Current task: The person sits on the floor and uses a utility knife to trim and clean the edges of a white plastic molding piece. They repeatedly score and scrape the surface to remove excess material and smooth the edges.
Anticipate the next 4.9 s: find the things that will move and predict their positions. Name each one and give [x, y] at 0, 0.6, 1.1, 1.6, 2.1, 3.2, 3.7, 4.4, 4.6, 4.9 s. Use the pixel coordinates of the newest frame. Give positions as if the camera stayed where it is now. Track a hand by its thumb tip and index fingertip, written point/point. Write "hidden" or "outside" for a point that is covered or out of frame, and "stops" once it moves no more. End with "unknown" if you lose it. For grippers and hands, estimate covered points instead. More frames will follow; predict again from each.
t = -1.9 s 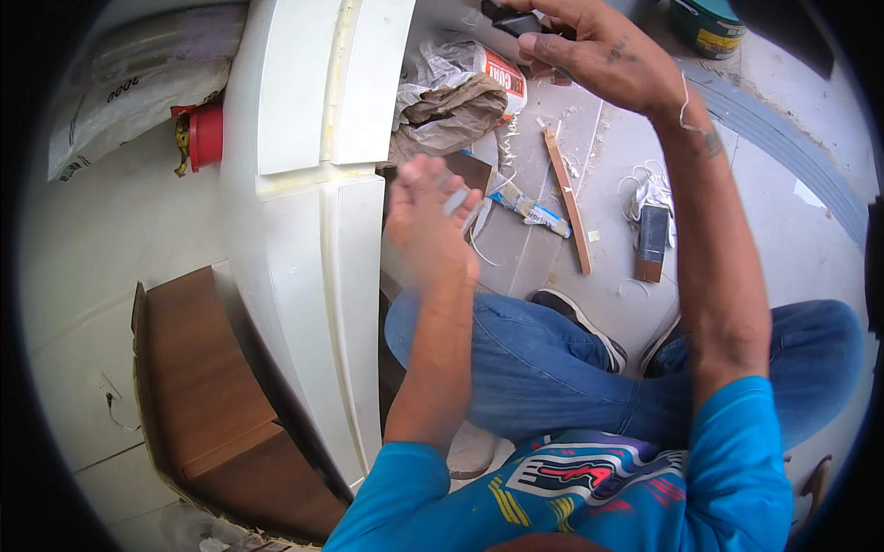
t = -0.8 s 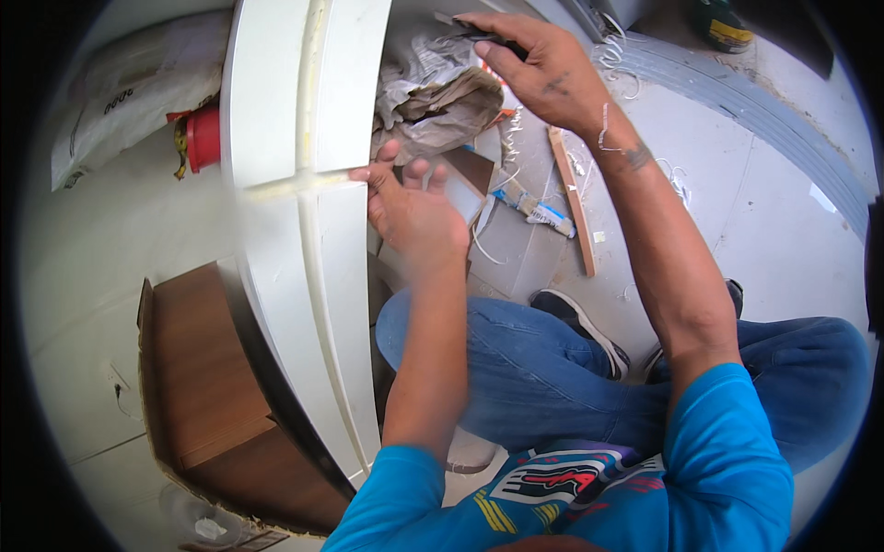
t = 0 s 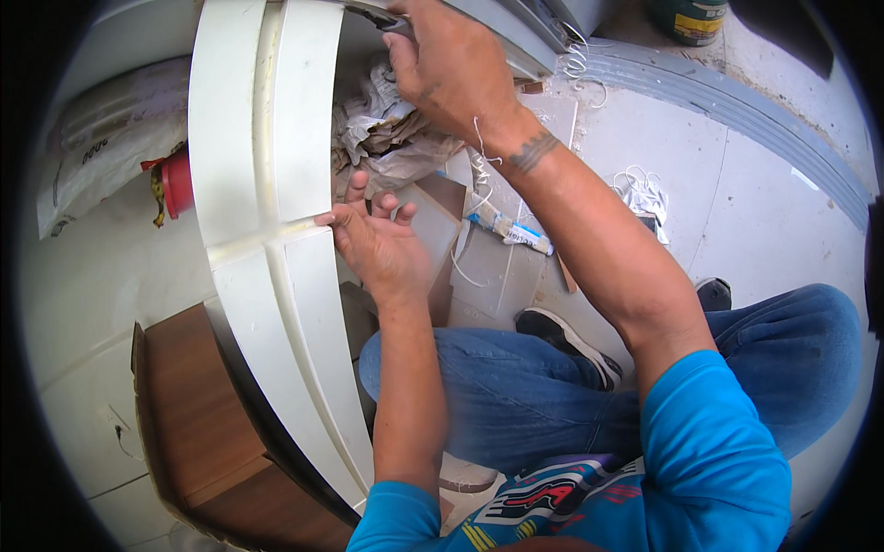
black and yellow utility knife: [392, 23] [395, 20] [392, 22] [386, 53] [403, 24] [383, 78] [378, 141] [354, 190] [353, 205] [389, 189]
right hand: [393, 44]/[389, 26] [393, 31]/[399, 12] [397, 31]/[394, 13] [386, 68]/[383, 46] [401, 33]/[403, 21] [384, 93]/[380, 75] [383, 153]/[379, 135] [367, 216]/[371, 194] [374, 229]/[372, 209] [395, 192]/[391, 173]

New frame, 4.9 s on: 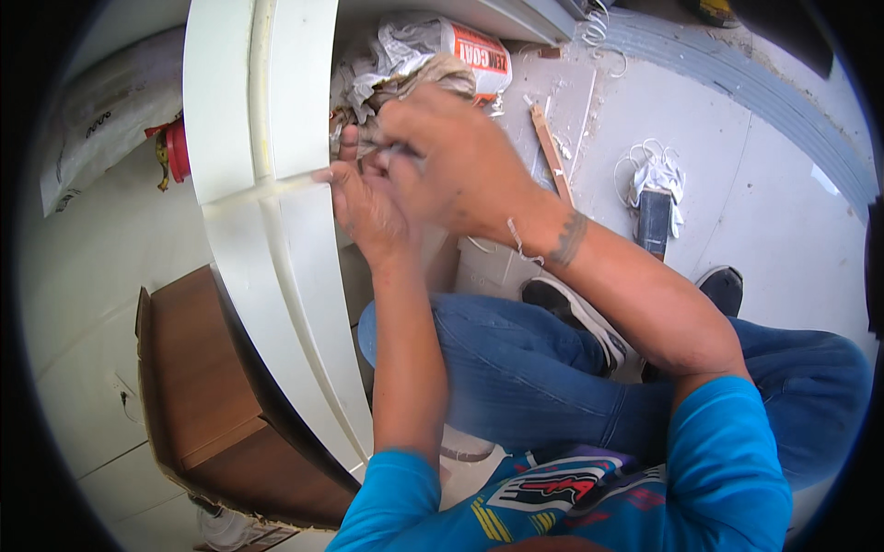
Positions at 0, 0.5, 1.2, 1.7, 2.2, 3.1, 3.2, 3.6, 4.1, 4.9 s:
black and yellow utility knife: [391, 146] outside [383, 28] [353, 105] [350, 169] outside outside [380, 26] [368, 99] [352, 166]
left hand: [313, 165]/[337, 133] [308, 172]/[314, 144] [311, 170]/[314, 143] [314, 165]/[327, 136] [313, 171]/[326, 139] [314, 171]/[313, 140] [313, 172]/[312, 141] [309, 172]/[320, 143] [315, 168]/[320, 138] [318, 164]/[323, 137]
right hand: [397, 150]/[393, 130] outside [382, 48]/[377, 27] [377, 126]/[376, 109] [377, 191]/[373, 170] outside outside [383, 41]/[376, 25] [379, 111]/[378, 97] [379, 190]/[376, 172]

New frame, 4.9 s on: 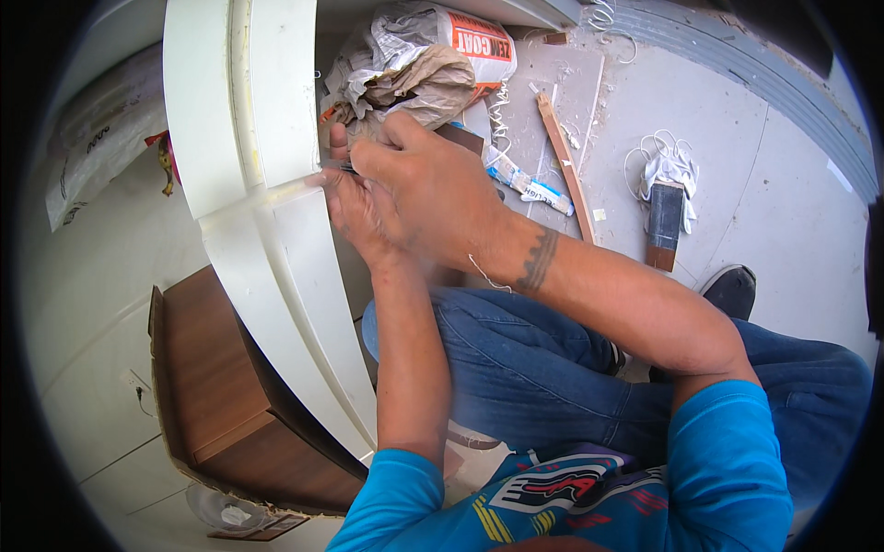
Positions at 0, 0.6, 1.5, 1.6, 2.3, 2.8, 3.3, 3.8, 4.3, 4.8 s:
black and yellow utility knife: [347, 167] outside [379, 19] [378, 36] [364, 132] [351, 168] [444, 118] outside outside [444, 1]
left hand: [315, 164]/[323, 134] [310, 171]/[311, 139] [316, 173]/[310, 140] [313, 174]/[310, 139] [313, 169]/[325, 135] [313, 166]/[326, 133] [335, 171]/[349, 133] [343, 125]/[350, 121] [435, 95]/[429, 95] [334, 104]/[336, 106]
right hand: [376, 190]/[371, 172] [378, 11]/outside [368, 34]/[369, 18] [370, 52]/[368, 36] [377, 148]/[372, 127] [377, 190]/[371, 170] [457, 131]/[457, 116] [475, 3]/outside outside [440, 8]/[436, 1]

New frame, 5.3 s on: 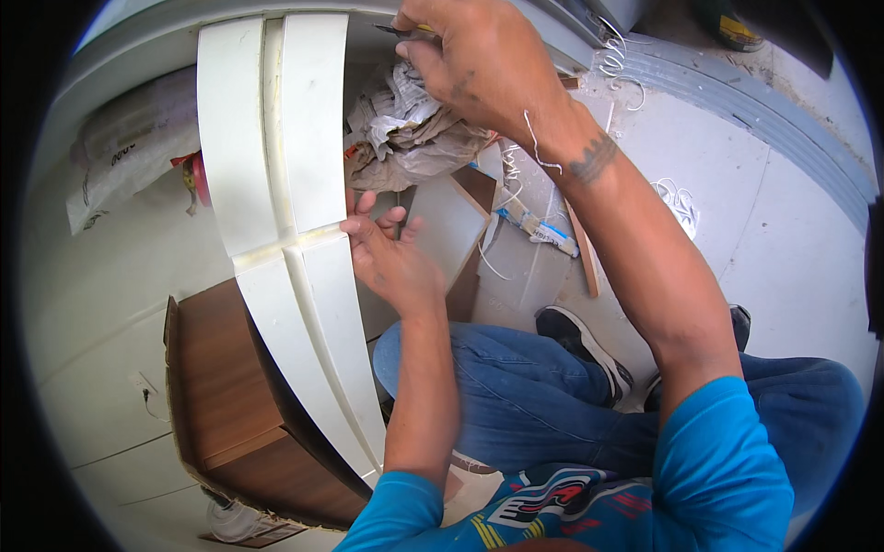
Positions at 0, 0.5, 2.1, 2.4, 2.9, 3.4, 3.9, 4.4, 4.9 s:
black and yellow utility knife: [417, 33] [411, 23] [389, 126] [389, 148] [383, 172] [370, 198] [415, 169] [412, 42] [403, 47]
left hand: [341, 217]/[347, 193] [341, 217]/[346, 192] [342, 216]/[342, 184] [343, 211]/[343, 177] [340, 208]/[346, 175] [357, 199]/[355, 177] [340, 206]/[345, 179] [343, 212]/[338, 184] [346, 208]/[338, 183]
right hand: [410, 47]/[412, 33] [405, 36]/[410, 23] [407, 140]/[395, 124] [406, 163]/[397, 145] [402, 184]/[398, 171] [394, 218]/[392, 200] [413, 168]/[403, 151] [409, 46]/[410, 34] [398, 49]/[401, 42]

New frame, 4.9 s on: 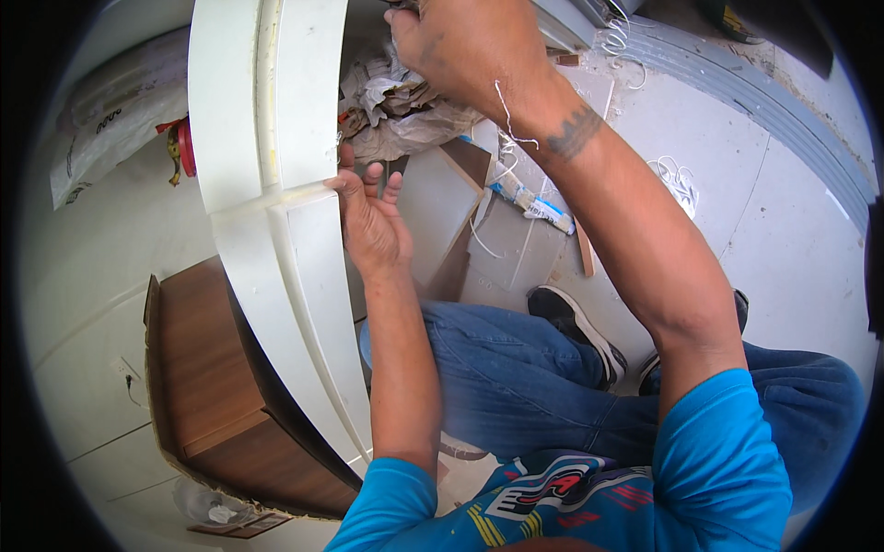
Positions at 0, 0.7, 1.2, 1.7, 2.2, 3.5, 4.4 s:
black and yellow utility knife: [406, 4] [384, 96] [368, 138] [361, 177] [485, 81] outside [412, 3]
left hand: [335, 172]/[327, 151] [333, 168]/[328, 150] [332, 172]/[331, 144] [340, 170]/[344, 144] [374, 162]/[372, 134] [326, 185]/[332, 145] [324, 182]/[327, 142]
right hand: [401, 5]/outside [396, 106]/[392, 92] [392, 156]/[386, 143] [388, 195]/[383, 177] [482, 89]/[478, 72] outside [400, 4]/outside

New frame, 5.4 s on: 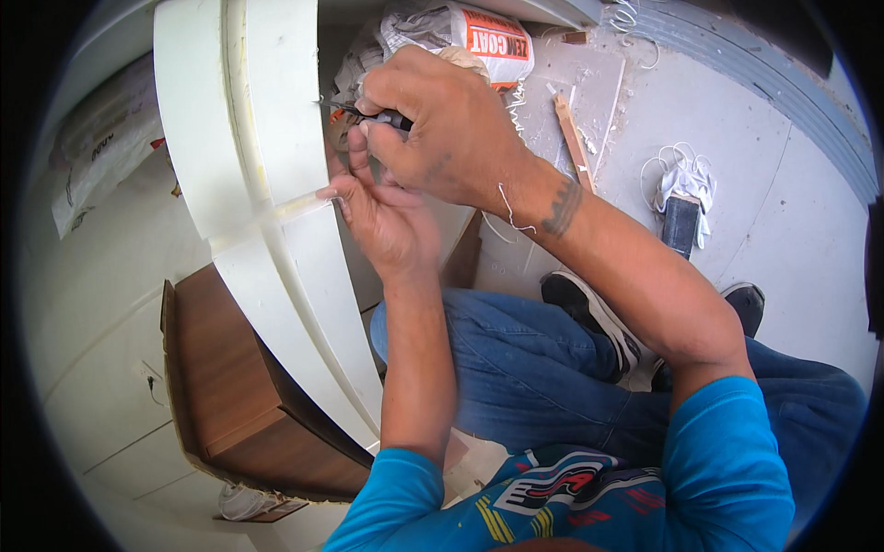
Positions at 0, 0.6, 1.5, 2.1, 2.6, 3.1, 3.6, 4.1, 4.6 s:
black and yellow utility knife: [383, 117] [375, 175] outside hidden hidden [593, 61] [606, 66] [609, 81] hidden
left hand: [315, 184]/[327, 132] [326, 182]/[350, 135] [421, 123]/[431, 110] [475, 83]/[458, 80] outside [297, 44]/[318, 35] [313, 121]/[330, 110] [294, 122]/[325, 106] [304, 117]/[328, 106]
right hand: [383, 125]/[378, 109] [383, 183]/[374, 169] outside outside outside outside outside outside outside

